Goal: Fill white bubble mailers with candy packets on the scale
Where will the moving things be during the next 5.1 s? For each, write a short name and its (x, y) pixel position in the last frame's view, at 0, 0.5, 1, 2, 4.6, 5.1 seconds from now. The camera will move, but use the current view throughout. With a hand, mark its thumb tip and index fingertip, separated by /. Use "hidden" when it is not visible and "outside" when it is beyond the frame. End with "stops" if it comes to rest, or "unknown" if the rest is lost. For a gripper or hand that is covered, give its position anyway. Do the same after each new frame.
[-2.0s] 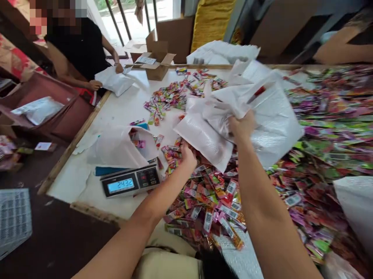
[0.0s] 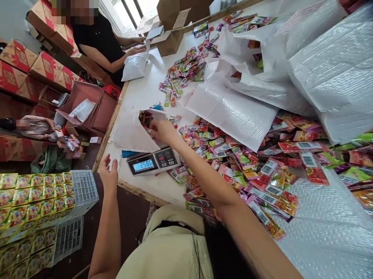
bunch of orange candy packets: (146, 119) (184, 132) (217, 143) hidden hidden hidden
left hand: (116, 160)/(110, 155) (114, 162)/(107, 156) (115, 158)/(108, 152) (116, 153)/(105, 147) unknown
right hand: (151, 131)/(149, 132) (197, 135)/(199, 136) (233, 152)/(232, 150) (148, 123)/(143, 113) unknown

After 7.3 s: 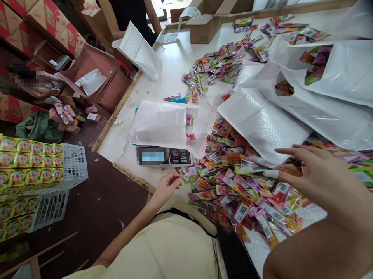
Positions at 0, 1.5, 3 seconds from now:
right hand: (269, 160)/(273, 152) (274, 171)/(272, 165) (267, 171)/(266, 171)

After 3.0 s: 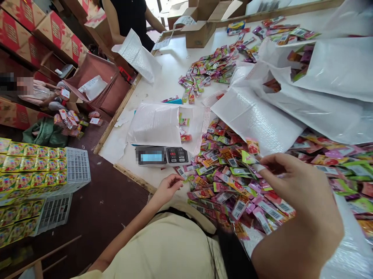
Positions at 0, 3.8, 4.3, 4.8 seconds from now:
white bubble mailer: (341, 66) (148, 123) (165, 125) (157, 123)
right hand: (260, 166)/(260, 166) (181, 74)/(194, 72) (200, 105)/(200, 103) (167, 129)/(162, 118)

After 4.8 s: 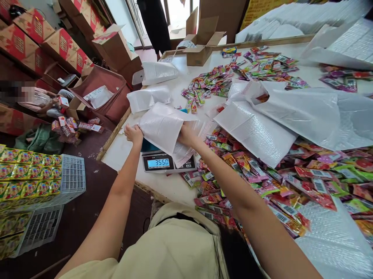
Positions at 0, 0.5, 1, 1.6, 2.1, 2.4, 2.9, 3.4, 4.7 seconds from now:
white bubble mailer: (165, 129) (164, 129) (168, 132) (168, 132) (168, 132) (168, 132) (152, 53) (181, 89) hidden
white bubble mailer: hidden hidden (358, 135) (358, 135) (358, 135) (358, 135) (358, 135) (358, 135) (191, 122)
bunch of colorful candy packets: hidden hidden (188, 136) (258, 157) (248, 174) (248, 174) (248, 174) (248, 174) hidden
left hand: (135, 126)/(128, 123) (129, 130)/(118, 127) (124, 148)/(114, 145) (130, 148)/(121, 144) (133, 148)/(124, 143) (161, 153)/(157, 141) (130, 39)/(126, 33) (165, 91)/(162, 94) (156, 117)/(162, 121)
right hand: (174, 136)/(169, 125) (163, 137)/(160, 128) (192, 139)/(191, 140) (278, 176)/(284, 174) (294, 190)/(276, 184) (273, 174)/(265, 165) (272, 170)/(264, 166) (326, 142)/(319, 137) (192, 96)/(193, 93)

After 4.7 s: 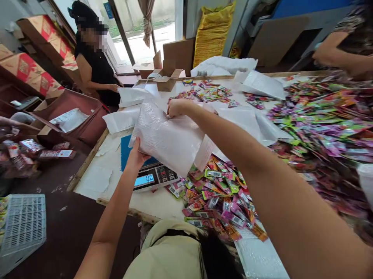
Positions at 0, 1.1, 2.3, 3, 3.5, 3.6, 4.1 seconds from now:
white bubble mailer: (169, 138) (153, 141) (153, 141) (151, 142) stops
left hand: (138, 136)/(144, 139) (111, 169)/(92, 167) (125, 158)/(112, 152) (127, 163)/(122, 159) (132, 163)/(129, 158) (141, 162)/(139, 158) (168, 165)/(156, 153)
right hand: (167, 117)/(167, 114) (180, 170)/(175, 157) (226, 169)/(219, 168) (164, 142)/(164, 142) (232, 171)/(231, 169) (219, 171)/(219, 170) (165, 138)/(168, 140)

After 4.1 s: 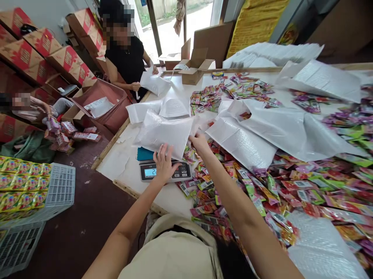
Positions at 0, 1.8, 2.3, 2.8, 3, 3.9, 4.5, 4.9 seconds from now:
white bubble mailer: (165, 134) (146, 95) (150, 101) stops
white bubble mailer: (291, 130) (291, 130) (260, 109) (170, 141) (161, 138) (165, 139) stops
left hand: (182, 161)/(171, 146) (163, 92)/(164, 94) (200, 140)/(203, 143) (141, 129)/(143, 131) (139, 135)/(136, 136) (128, 149)/(105, 146) (137, 152)/(118, 145) (141, 152)/(125, 146)
right hand: (182, 132)/(186, 135) (229, 138)/(226, 139) (293, 112)/(283, 109) (180, 108)/(182, 110) (169, 117)/(172, 119) (193, 155)/(190, 151) (176, 149)/(171, 148) (176, 158)/(170, 144)

